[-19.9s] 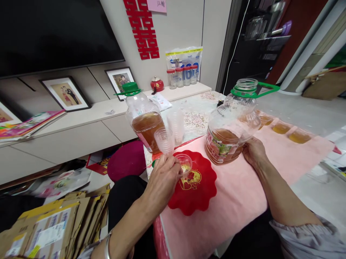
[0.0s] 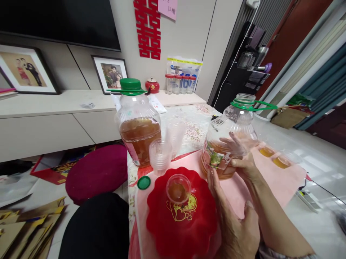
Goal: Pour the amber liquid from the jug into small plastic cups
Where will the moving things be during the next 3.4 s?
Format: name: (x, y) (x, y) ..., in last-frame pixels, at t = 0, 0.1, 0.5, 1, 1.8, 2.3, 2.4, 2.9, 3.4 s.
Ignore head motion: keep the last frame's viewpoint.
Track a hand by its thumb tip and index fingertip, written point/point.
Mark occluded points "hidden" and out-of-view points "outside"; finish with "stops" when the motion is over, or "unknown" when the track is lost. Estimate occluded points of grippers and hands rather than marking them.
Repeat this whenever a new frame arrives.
open plastic jug with green handle: (230, 140) (226, 141) (228, 145) (226, 146) (234, 146) stops
small clear plastic cup: (178, 190) (178, 190) (178, 190) (178, 190) (179, 189) (174, 186) (175, 186) (178, 191) (183, 197)
left hand: (239, 209)/(214, 178) (239, 206)/(210, 176) (241, 206)/(212, 178) (242, 203)/(211, 175) (195, 209)/(173, 177) (187, 196)/(163, 168) (188, 197)/(164, 167) (195, 205)/(164, 168) (207, 216)/(171, 173)
right hand: (231, 161)/(231, 134) (229, 161)/(228, 135) (229, 166)/(229, 137) (230, 167)/(228, 136) (282, 162)/(284, 149) (195, 192)/(195, 194) (194, 189)/(195, 193) (195, 187)/(198, 193) (200, 192)/(204, 195)

